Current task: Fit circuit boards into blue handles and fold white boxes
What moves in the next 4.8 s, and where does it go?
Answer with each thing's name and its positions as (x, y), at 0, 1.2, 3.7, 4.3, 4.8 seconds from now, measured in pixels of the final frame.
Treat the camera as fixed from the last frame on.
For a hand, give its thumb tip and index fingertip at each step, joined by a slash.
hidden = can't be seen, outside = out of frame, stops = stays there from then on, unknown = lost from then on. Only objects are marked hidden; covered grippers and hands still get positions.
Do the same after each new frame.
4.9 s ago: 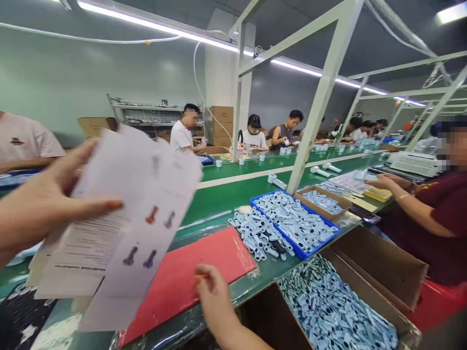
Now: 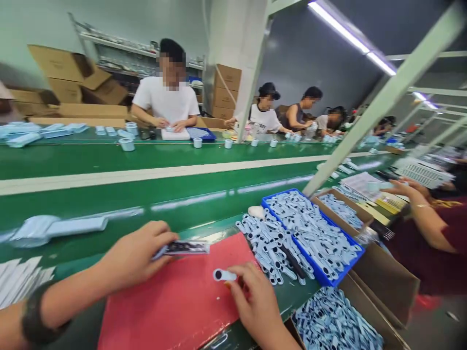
light blue magnifier handle: (175, 249) hidden (220, 189) stops
light blue magnifier handle: (55, 229) hidden (156, 232) (200, 279) (198, 275)
small blue cover piece: hidden hidden (251, 239) (216, 273) (210, 277)

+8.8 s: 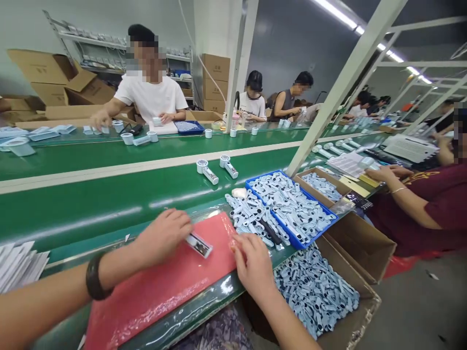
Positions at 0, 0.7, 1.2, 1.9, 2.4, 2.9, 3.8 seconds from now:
light blue magnifier handle: (194, 242) (183, 174) stops
light blue magnifier handle: hidden hidden hidden (215, 249) (201, 247) (204, 262) (199, 247)
small blue cover piece: hidden hidden hidden (226, 228) (204, 244) (204, 260) hidden
left hand: (180, 231)/(188, 232) (131, 189)/(144, 179) unknown
right hand: (236, 246)/(231, 236) (241, 219)/(241, 220) (198, 240)/(203, 233) (233, 229)/(228, 223) (213, 241)/(212, 244) (210, 260)/(207, 244) (238, 243)/(237, 234)

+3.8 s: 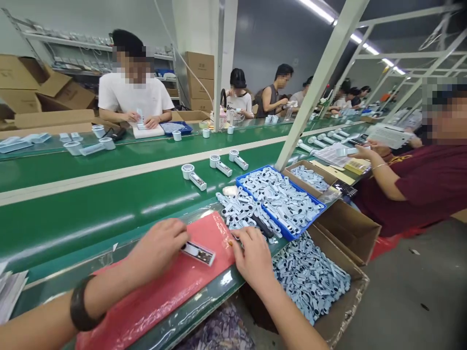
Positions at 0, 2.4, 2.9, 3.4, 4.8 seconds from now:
light blue magnifier handle: (191, 251) (180, 180) stops
light blue magnifier handle: hidden hidden hidden (189, 249) (186, 265)
small blue cover piece: hidden hidden hidden (209, 246) (190, 264)

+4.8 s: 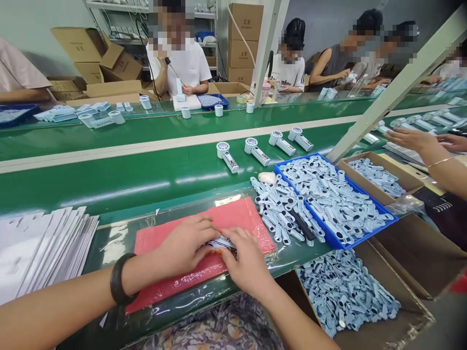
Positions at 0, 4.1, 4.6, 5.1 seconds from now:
light blue magnifier handle: (217, 243) (223, 153) stops

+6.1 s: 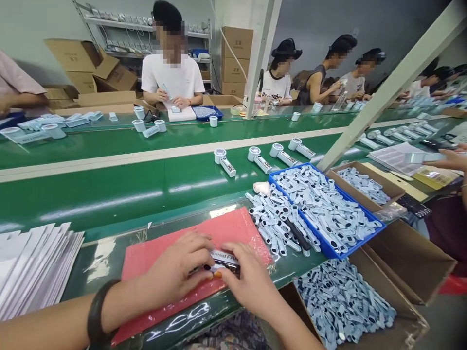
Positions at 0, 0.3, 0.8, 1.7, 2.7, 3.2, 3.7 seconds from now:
light blue magnifier handle: (217, 261) (215, 263) (214, 265) (212, 161) stops
left hand: (213, 267)/(217, 264) (209, 266)/(219, 262) (210, 269)/(218, 260) (166, 218)/(187, 214) unknown
right hand: (222, 267)/(219, 249) (221, 269)/(216, 252) (222, 272)/(220, 250) (244, 191)/(239, 193) unknown

